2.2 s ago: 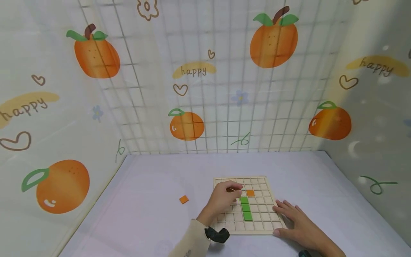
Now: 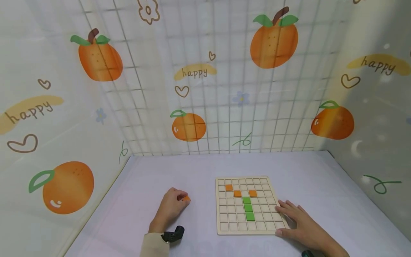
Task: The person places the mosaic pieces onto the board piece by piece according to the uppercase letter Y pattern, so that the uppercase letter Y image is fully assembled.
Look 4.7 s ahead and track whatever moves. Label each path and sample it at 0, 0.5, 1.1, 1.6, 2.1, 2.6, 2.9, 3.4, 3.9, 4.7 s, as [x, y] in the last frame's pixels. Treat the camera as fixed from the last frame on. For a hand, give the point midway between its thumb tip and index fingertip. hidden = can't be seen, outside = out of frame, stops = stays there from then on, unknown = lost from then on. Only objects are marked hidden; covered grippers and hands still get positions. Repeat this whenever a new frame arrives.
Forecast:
orange square mosaic tile: [186, 199] [188, 197] [198, 195] [202, 186] [220, 184] [233, 185] [239, 186] [246, 184] [253, 185] [255, 182]
left hand: [187, 198] [190, 197] [199, 194] [202, 184] [219, 182] [232, 183] [237, 183] [244, 183] [251, 183] [252, 180]

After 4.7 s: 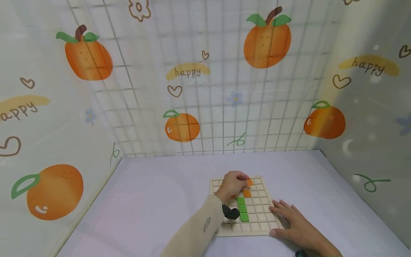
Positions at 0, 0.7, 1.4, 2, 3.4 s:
left hand: [246, 180] [250, 183] [249, 184] [250, 185] [230, 183]

